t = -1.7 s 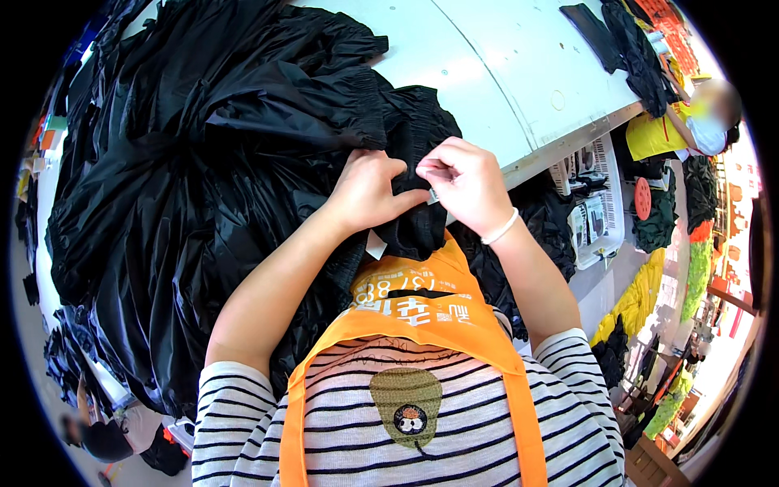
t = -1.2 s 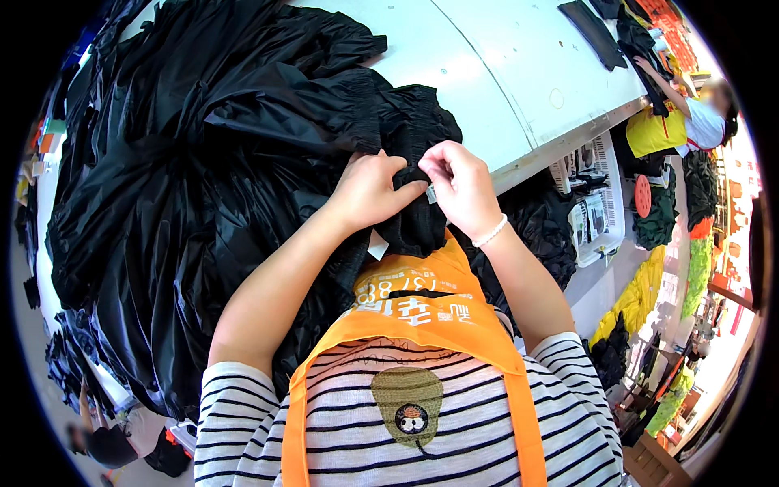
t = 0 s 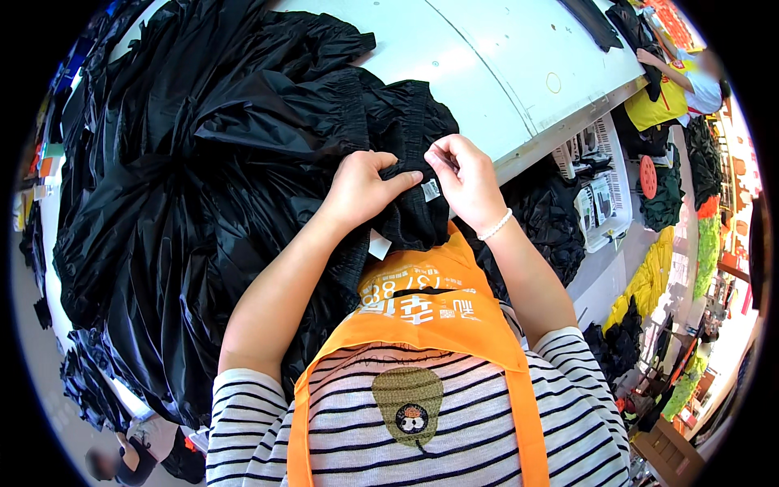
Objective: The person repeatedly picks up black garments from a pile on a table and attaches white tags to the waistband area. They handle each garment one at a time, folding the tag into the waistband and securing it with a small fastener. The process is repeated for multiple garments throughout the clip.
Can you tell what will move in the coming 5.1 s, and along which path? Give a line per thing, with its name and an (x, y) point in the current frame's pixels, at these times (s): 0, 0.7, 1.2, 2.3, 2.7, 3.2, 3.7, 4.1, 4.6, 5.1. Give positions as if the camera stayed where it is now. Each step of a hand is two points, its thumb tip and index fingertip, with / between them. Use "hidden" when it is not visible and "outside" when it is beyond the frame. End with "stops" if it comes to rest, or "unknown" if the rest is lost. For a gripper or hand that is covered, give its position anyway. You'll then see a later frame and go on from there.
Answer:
small metal thread snips: (443, 158) (444, 167) (438, 170) (444, 169) (472, 152) (464, 155) (472, 157) (477, 158) (448, 182) (444, 181)
left hand: (411, 181)/(387, 182) (412, 183)/(400, 176) (416, 186)/(406, 172) (417, 188)/(411, 173) (416, 189)/(412, 172) (417, 188)/(412, 171) (415, 189)/(403, 176) (416, 185)/(412, 172) stops
right hand: (427, 158)/(436, 152) (434, 175)/(434, 169) (422, 178)/(423, 170) (418, 176)/(420, 167) (446, 144)/(442, 147) (437, 157)/(444, 149) (435, 148)/(442, 150) (463, 160)/(473, 145) (436, 191)/(444, 176) (432, 189)/(438, 176)

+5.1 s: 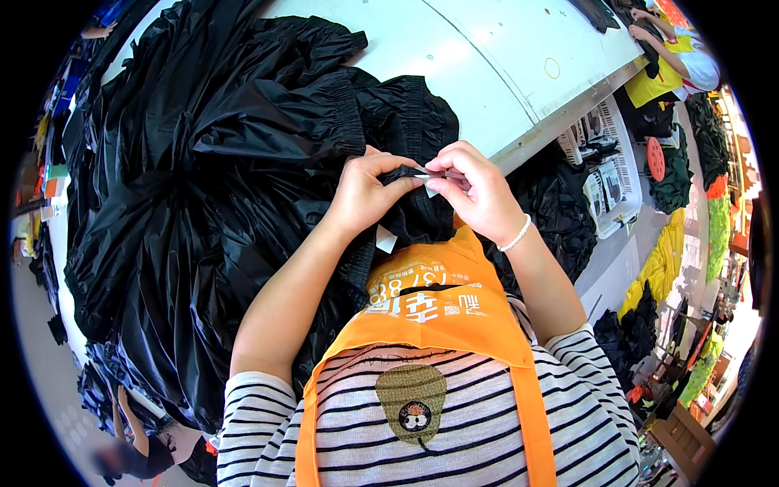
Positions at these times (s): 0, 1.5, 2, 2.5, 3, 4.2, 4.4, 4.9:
small metal thread snips: (443, 175) (438, 177) (442, 172) (446, 168) (436, 148) (428, 162) (426, 158) (418, 156)
black elastic-waist garment: (302, 128) (303, 128) (308, 128) (320, 122) (312, 121) (318, 117) (313, 120) (312, 121)
left hand: (414, 185)/(415, 167) (416, 187)/(415, 171) (409, 184)/(414, 141) (415, 193)/(396, 138) (376, 186)/(399, 169) (393, 166)/(399, 156) (395, 168)/(400, 156) (396, 174)/(401, 162)
right hand: (432, 185)/(437, 172) (425, 186)/(431, 174) (424, 182)/(425, 184) (421, 168)/(412, 149) (409, 150)/(396, 139) (413, 167)/(422, 156) (412, 164)/(421, 154) (407, 163)/(409, 150)

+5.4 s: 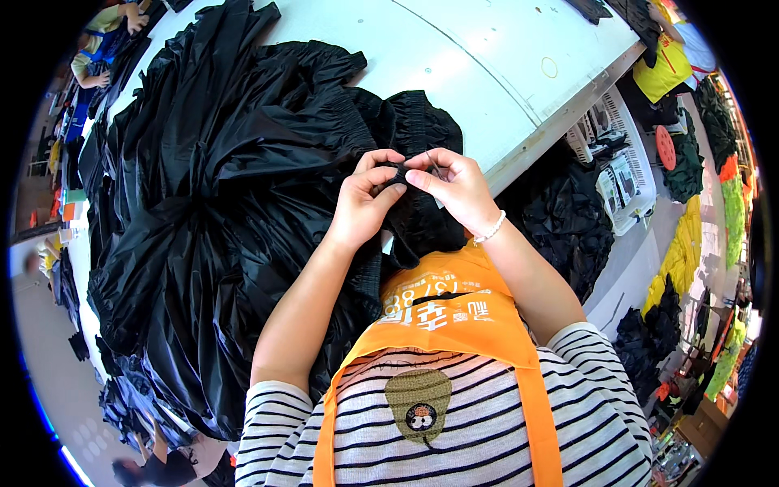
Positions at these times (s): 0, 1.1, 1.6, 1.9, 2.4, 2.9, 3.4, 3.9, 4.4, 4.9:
small metal thread snips: (436, 172) hidden hidden (401, 153) (416, 165) (401, 154) (413, 162) (380, 162) (412, 154) (397, 180)
black elastic-waist garment: (313, 146) (276, 205) (305, 319) stops
black elastic-waist garment: (416, 123) (416, 123) (416, 123) (301, 162) (282, 176) (269, 183) (250, 192) (245, 195) (244, 188) (240, 183)
left hand: (401, 192)/(407, 182) (353, 364)/(347, 366) (370, 301)/(355, 302) (400, 261)/(390, 261) (361, 218)/(354, 194) (419, 240)/(414, 232) (362, 189)/(344, 176) (364, 194)/(349, 185) (355, 195)/(351, 181) (343, 204)/(345, 203)
right hand: (408, 177)/(410, 173) (375, 278)/(354, 272) (412, 191)/(407, 196) (375, 160)/(380, 152) (385, 163)/(384, 163) (376, 169)/(368, 138) (392, 178)/(394, 148) (380, 158)/(372, 150) (410, 166)/(410, 155) (396, 190)/(393, 183)

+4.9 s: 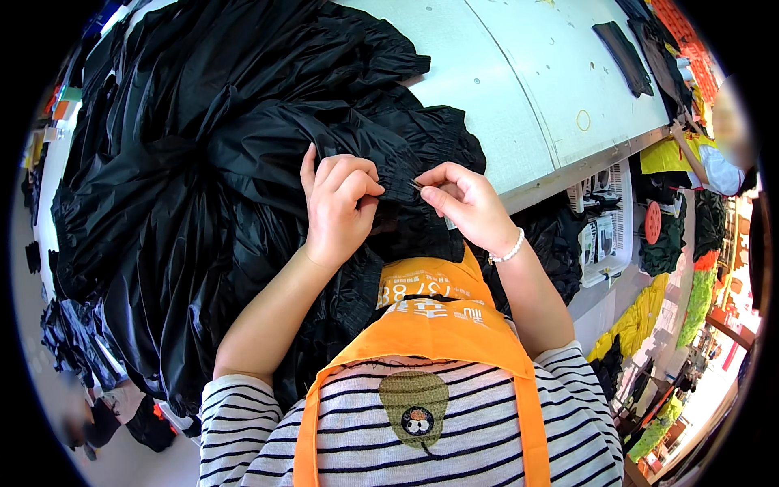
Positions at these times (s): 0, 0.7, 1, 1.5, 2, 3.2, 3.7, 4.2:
small metal thread snips: (426, 186) (417, 183) (456, 161) (425, 162) (442, 130) (424, 163) stops
black elastic-waist garment: (304, 149) (306, 146) (306, 146) (304, 146) (305, 173) (297, 166) (286, 169) (288, 164)
left hand: (362, 191)/(369, 193) (367, 192)/(370, 200) (365, 190)/(366, 196) (405, 203)/(370, 140) (340, 187)/(367, 166) (372, 185)/(375, 177) (370, 179)/(369, 173) (363, 173)/(369, 164)
right hand: (423, 196)/(420, 187) (408, 190)/(409, 183) (431, 165)/(430, 153) (389, 161)/(395, 159) (415, 132)/(418, 127) (382, 157)/(384, 156) (387, 152)/(397, 155) (411, 174)/(416, 159)

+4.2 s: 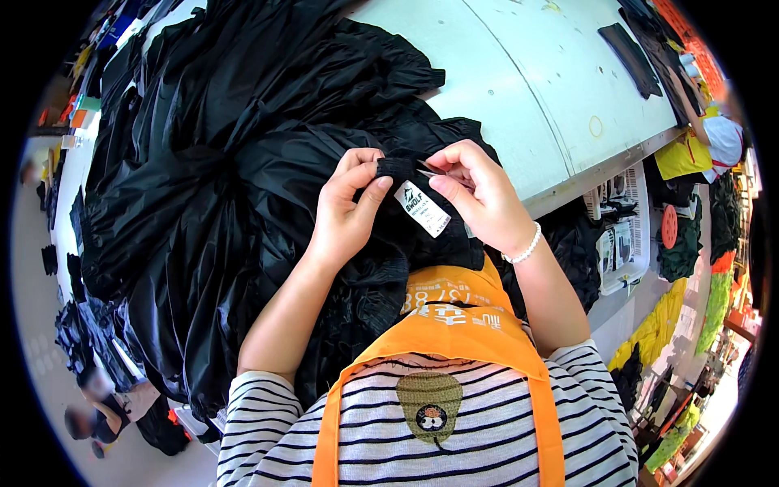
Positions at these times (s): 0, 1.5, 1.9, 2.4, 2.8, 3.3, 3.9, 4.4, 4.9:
small metal thread snips: (441, 174) (434, 176) (437, 151) (460, 156) (451, 174) (436, 184) (412, 182) (399, 175) (428, 169)
left hand: (387, 182)/(392, 174) (391, 190)/(398, 181) (383, 179)/(389, 172) (380, 172)/(387, 166) (378, 169)/(389, 165) (374, 167)/(378, 169) (364, 159)/(381, 166) (361, 158)/(376, 164) (381, 173)/(387, 165)
right hand: (432, 183)/(436, 168) (416, 186)/(421, 169) (427, 159)/(432, 146) (429, 150)/(430, 156) (424, 172)/(432, 175) (413, 174)/(417, 171) (408, 193)/(411, 172) (396, 184)/(395, 165) (412, 177)/(418, 160)

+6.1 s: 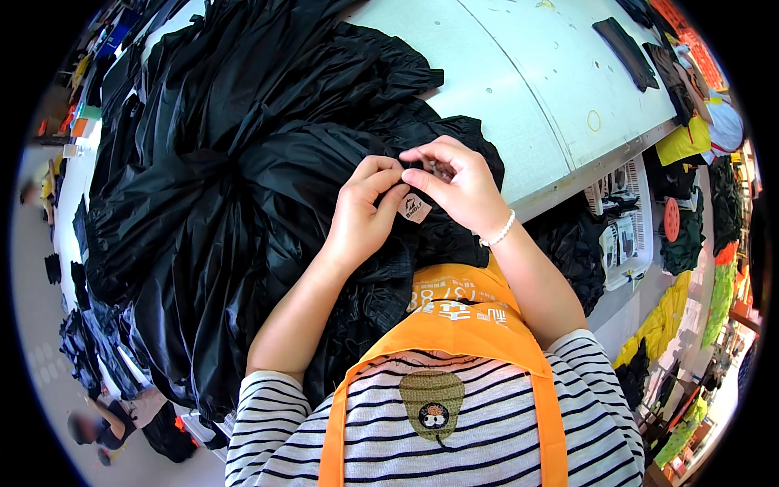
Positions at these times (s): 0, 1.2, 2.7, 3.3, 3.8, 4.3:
small metal thread snips: (436, 168) hidden (511, 179) (493, 185) (496, 197) (479, 204)
black elastic-waist garment: (319, 169) (343, 296) (379, 275) stops
black elastic-waist garment: (426, 127) (426, 127) (425, 170) (415, 169) stops
left hand: (401, 187)/(403, 175) (394, 193)/(383, 188) (468, 245)/(467, 207) (446, 176)/(441, 146) (451, 197)/(449, 188) (460, 207)/(448, 203)
right hand: (408, 175)/(411, 158) (349, 339)/(314, 289) (484, 180)/(494, 177) (467, 189)/(464, 184) (471, 198)/(476, 177) (470, 193)/(470, 189)

